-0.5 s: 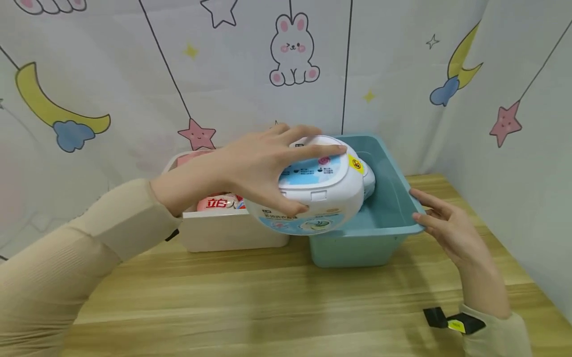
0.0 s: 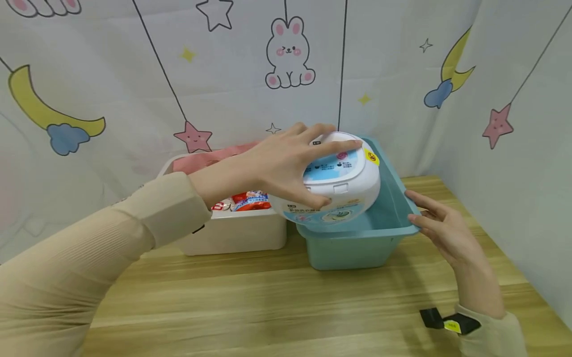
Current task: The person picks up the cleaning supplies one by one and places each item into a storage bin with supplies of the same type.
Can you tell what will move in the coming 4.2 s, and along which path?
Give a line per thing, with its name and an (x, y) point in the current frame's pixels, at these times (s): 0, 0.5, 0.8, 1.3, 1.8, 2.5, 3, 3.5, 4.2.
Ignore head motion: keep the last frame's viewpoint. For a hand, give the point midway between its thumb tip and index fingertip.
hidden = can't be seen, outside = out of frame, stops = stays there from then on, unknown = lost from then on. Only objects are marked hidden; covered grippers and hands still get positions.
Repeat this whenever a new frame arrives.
white laundry pod tub with yellow sticker: (327, 181) (338, 178) (342, 180) (349, 189) (352, 195) (357, 200) (352, 206) (350, 209) (347, 212)
left hand: (337, 172) (348, 167) (353, 170) (361, 179) (366, 189) (373, 193) (367, 200) (365, 207) (362, 214)

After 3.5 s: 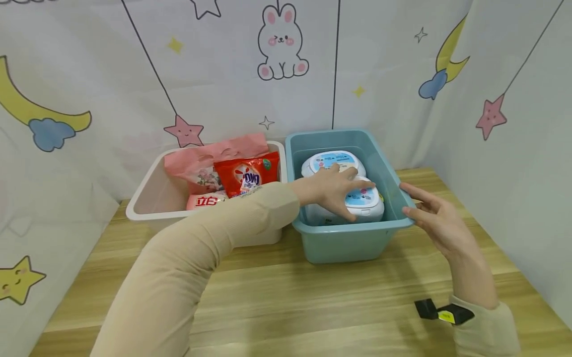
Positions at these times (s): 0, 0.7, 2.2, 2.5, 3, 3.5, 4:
left hand: (360, 201) (357, 208) (350, 210) (352, 211) (344, 201) (337, 197) (326, 202)
right hand: (394, 196) (393, 196) (394, 197) (394, 197) (394, 195) (393, 187) (377, 190)

